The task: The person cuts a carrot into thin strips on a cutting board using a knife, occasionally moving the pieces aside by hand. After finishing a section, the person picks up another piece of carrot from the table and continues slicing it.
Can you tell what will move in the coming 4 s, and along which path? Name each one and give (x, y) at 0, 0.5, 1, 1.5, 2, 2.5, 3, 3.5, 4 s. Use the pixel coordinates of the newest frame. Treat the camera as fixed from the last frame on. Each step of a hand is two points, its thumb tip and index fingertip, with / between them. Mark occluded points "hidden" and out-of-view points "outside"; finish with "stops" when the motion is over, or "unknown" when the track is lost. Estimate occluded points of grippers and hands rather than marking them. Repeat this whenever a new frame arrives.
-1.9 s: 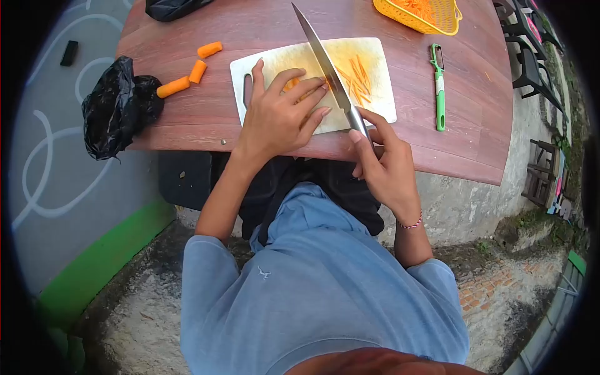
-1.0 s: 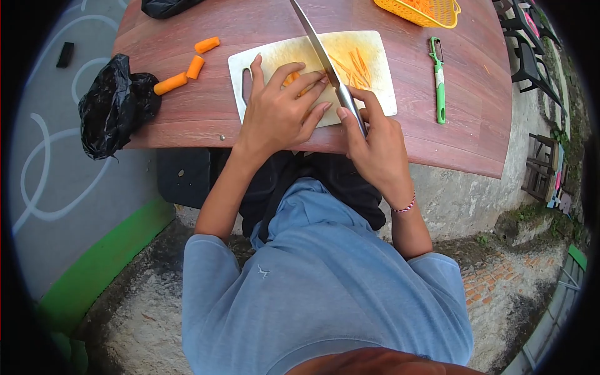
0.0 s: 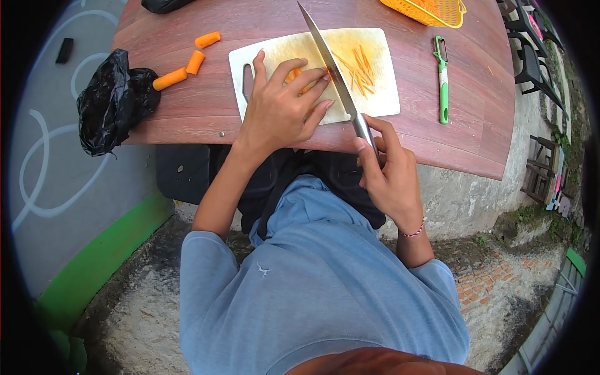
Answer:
steel kitchen knife: (343, 89) (332, 64) (341, 82) (340, 83) (337, 77) (349, 63) (332, 73) (346, 69) (341, 73)
thin carrot slice: hidden hidden hidden hidden hidden hidden hidden (289, 82) (275, 75)
left hand: (326, 103)/(324, 82) (327, 103)/(325, 81) (326, 103)/(324, 82) (326, 104)/(324, 82) (326, 104)/(324, 81) (326, 105)/(327, 80) (309, 90)/(310, 71) (282, 86)/(281, 67) (259, 88)/(255, 79)
right hand: (356, 142)/(362, 122) (344, 108)/(351, 89) (356, 133)/(361, 113) (356, 133)/(359, 112) (350, 126)/(355, 109) (360, 114)/(366, 96) (349, 124)/(353, 104) (361, 122)/(367, 101) (360, 128)/(365, 105)

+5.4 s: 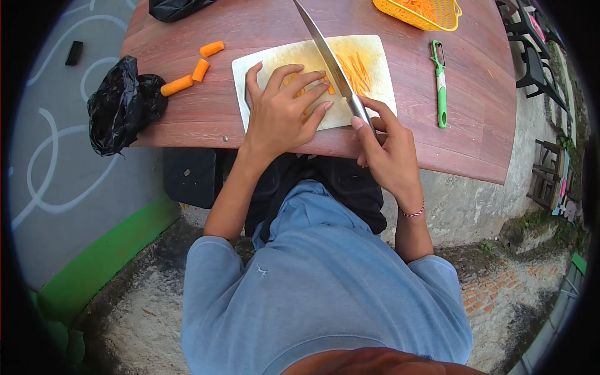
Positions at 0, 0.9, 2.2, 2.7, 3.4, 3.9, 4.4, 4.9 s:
steel kitchen knife: (337, 75) (342, 98) (342, 94) (341, 102) (335, 87) (340, 92) (339, 100) (334, 88)
left hand: (324, 105)/(325, 86) (334, 118)/(325, 89) unknown
right hand: (353, 122)/(356, 104) (358, 151)/(362, 131) (358, 145)/(363, 127) (355, 157)/(361, 138) (349, 136)/(355, 118) (356, 144)/(361, 125) (352, 155)/(359, 136) (346, 136)/(354, 117)

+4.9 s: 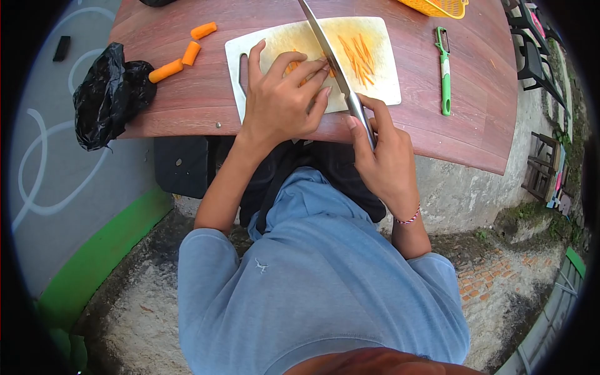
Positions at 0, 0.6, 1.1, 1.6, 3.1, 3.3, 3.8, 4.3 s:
steel kitchen knife: (337, 69) (342, 75) (343, 84) (343, 87) (340, 79) (339, 79) (339, 78) (333, 63)
right hand: (350, 121)/(358, 100) (357, 129)/(363, 109) (355, 139)/(361, 119) (357, 146)/(362, 124) (353, 133)/(359, 114) (352, 133)/(358, 114) (352, 130)/(357, 111) (350, 112)/(355, 95)

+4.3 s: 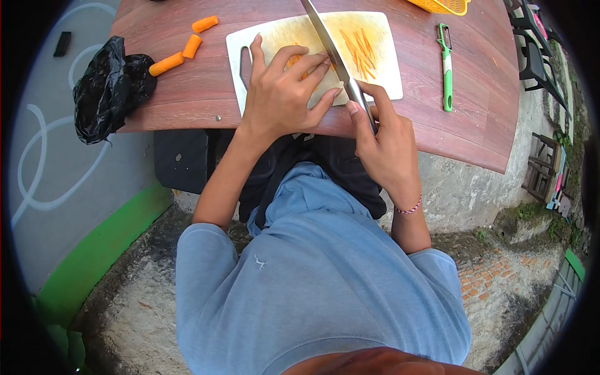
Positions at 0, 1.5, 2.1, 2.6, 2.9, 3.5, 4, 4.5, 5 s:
steel kitchen knife: (335, 56) (354, 68) (353, 62) (362, 65) (347, 71) (342, 66) (351, 64) (341, 57) (341, 60)
thin carrot slice: hidden hidden hidden hidden (294, 88) (290, 85) (331, 52) (330, 58) (332, 60)
left hand: (333, 91)/(325, 66) (366, 100)/(357, 59) (365, 107)/(362, 67) (319, 56)/(311, 46) (290, 92)/(279, 83) (283, 92)/(281, 83) (327, 63)/(321, 56) (321, 75)/(322, 67) (321, 75)/(323, 60)
right hand: (351, 106)/(356, 89) (373, 131)/(378, 95) (369, 128)/(373, 91) (376, 123)/(383, 92) (364, 124)/(367, 101) (364, 122)/(366, 100) (369, 122)/(371, 99) (359, 112)/(362, 91) (360, 117)/(364, 95)

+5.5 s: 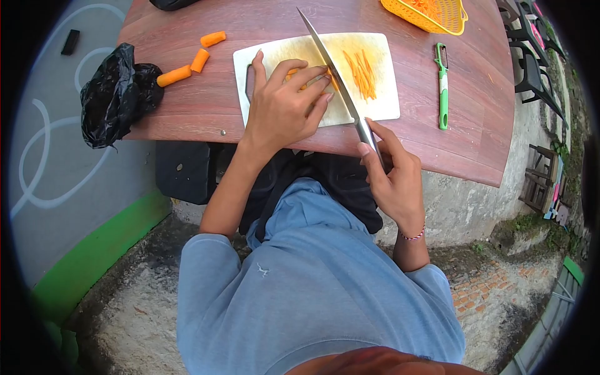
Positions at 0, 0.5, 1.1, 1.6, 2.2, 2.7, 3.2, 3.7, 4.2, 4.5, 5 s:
steel kitchen knife: (342, 91) (340, 89) (347, 95) (356, 90) (352, 97) (351, 98) (342, 82) (354, 87) (345, 89) (345, 91) (341, 86)
right hand: (360, 147)/(366, 126) (356, 141)/(363, 118) (366, 149)/(372, 127) (370, 142)/(376, 122) (367, 148)/(372, 129) (368, 149)/(373, 128) (358, 129)/(364, 108) (367, 136)/(372, 117) (361, 140)/(367, 118) (361, 142)/(367, 121) (356, 134)/(363, 114)

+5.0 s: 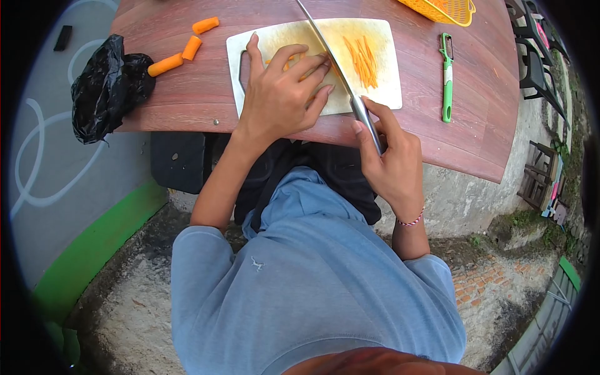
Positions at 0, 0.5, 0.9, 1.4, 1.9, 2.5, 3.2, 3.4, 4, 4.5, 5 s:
steel kitchen knife: (340, 73) (343, 75) (350, 72) (346, 81) (345, 84) (345, 59) (343, 70) (346, 70) (344, 75) stops
right hand: (356, 124)/(363, 103) (362, 126)/(368, 106) (366, 126)/(372, 105) (362, 134)/(368, 113) (359, 136)/(366, 114) (360, 110)/(366, 92) (363, 127)/(368, 103) (364, 129)/(369, 107) (363, 134)/(367, 112) (363, 134)/(368, 111) (355, 128)/(362, 106)

